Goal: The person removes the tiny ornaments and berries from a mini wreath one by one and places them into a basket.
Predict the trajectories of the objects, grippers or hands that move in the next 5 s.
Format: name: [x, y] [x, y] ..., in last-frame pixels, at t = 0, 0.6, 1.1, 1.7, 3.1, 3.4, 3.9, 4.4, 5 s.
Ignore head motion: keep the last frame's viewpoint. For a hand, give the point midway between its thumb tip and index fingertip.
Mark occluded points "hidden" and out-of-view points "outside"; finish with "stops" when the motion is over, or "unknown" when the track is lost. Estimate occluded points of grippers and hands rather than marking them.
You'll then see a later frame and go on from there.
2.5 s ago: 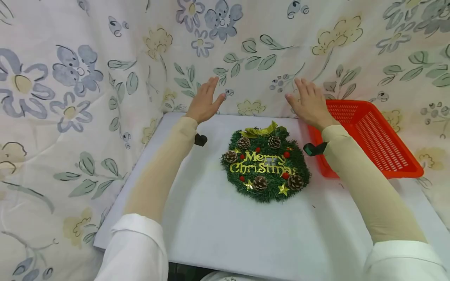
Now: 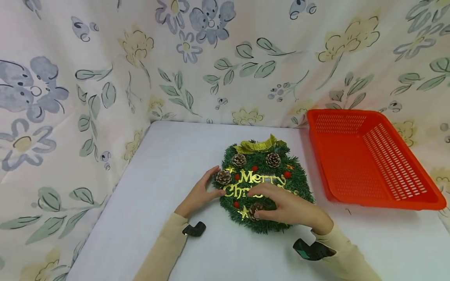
white-tipped pine cone: [257, 211] [257, 211] [257, 210] [258, 211] [256, 213] [256, 213] [258, 212] [259, 206] [262, 198]
right hand: [250, 207] [250, 211] [251, 211] [253, 214] [252, 217] [252, 217] [253, 215] [254, 209] [257, 201]

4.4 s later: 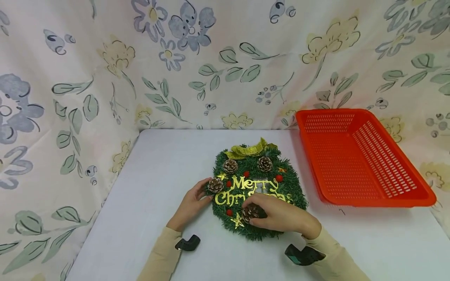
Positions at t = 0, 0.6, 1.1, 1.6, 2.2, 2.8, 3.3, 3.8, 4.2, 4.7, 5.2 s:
white-tipped pine cone: [252, 212] [254, 204] [257, 197] [262, 190] [264, 180] [263, 170] [271, 155] [286, 136] [298, 124] [309, 118] [321, 118]
right hand: [246, 216] [248, 208] [252, 200] [256, 193] [260, 181] [261, 170] [270, 156] [284, 133] [295, 123] [308, 115] [321, 114]

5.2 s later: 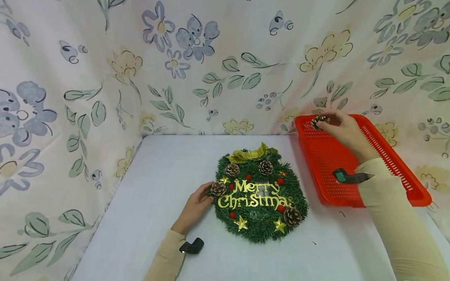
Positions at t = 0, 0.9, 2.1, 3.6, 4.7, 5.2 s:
white-tipped pine cone: [319, 123] [323, 129] [321, 141] [319, 149] [318, 155] [318, 155]
right hand: [319, 118] [322, 125] [320, 137] [316, 147] [317, 144] [319, 138]

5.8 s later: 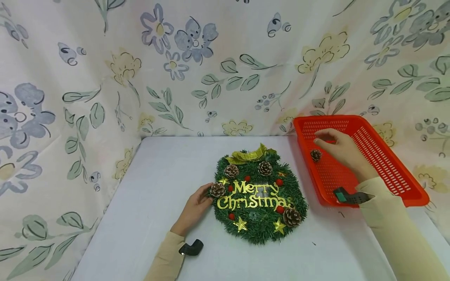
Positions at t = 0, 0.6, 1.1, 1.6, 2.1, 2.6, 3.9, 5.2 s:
right hand: [315, 137] [310, 145] [305, 159] [297, 173] [292, 184] [285, 196] [281, 208] [279, 212]

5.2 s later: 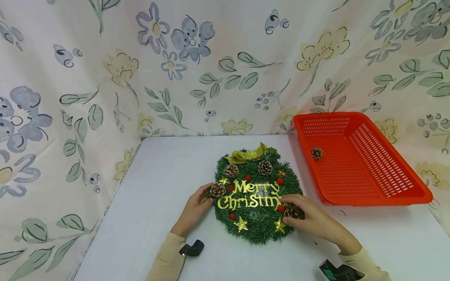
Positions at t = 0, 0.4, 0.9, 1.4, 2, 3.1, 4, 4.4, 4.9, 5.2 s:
white-tipped pine cone: [293, 213] [293, 213] [294, 213] [293, 213] [293, 216] [292, 214] [289, 211] [288, 209] [287, 208] [286, 205]
right hand: [280, 212] [280, 212] [282, 213] [286, 215] [287, 219] [286, 217] [283, 215] [282, 213] [281, 210] [280, 208]

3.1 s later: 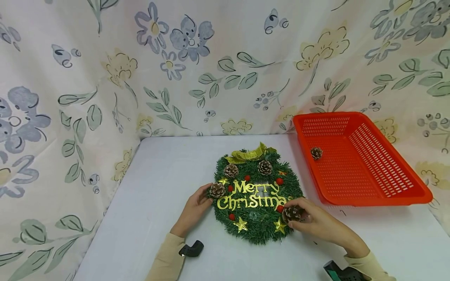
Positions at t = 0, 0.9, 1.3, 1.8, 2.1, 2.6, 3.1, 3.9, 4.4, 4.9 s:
white-tipped pine cone: [292, 214] [289, 212] [287, 210] [286, 208] [286, 205] [285, 204] [283, 199] [284, 187] [287, 178] [297, 164]
right hand: [286, 217] [282, 216] [282, 213] [281, 210] [280, 209] [281, 207] [278, 201] [282, 188] [287, 180] [295, 166]

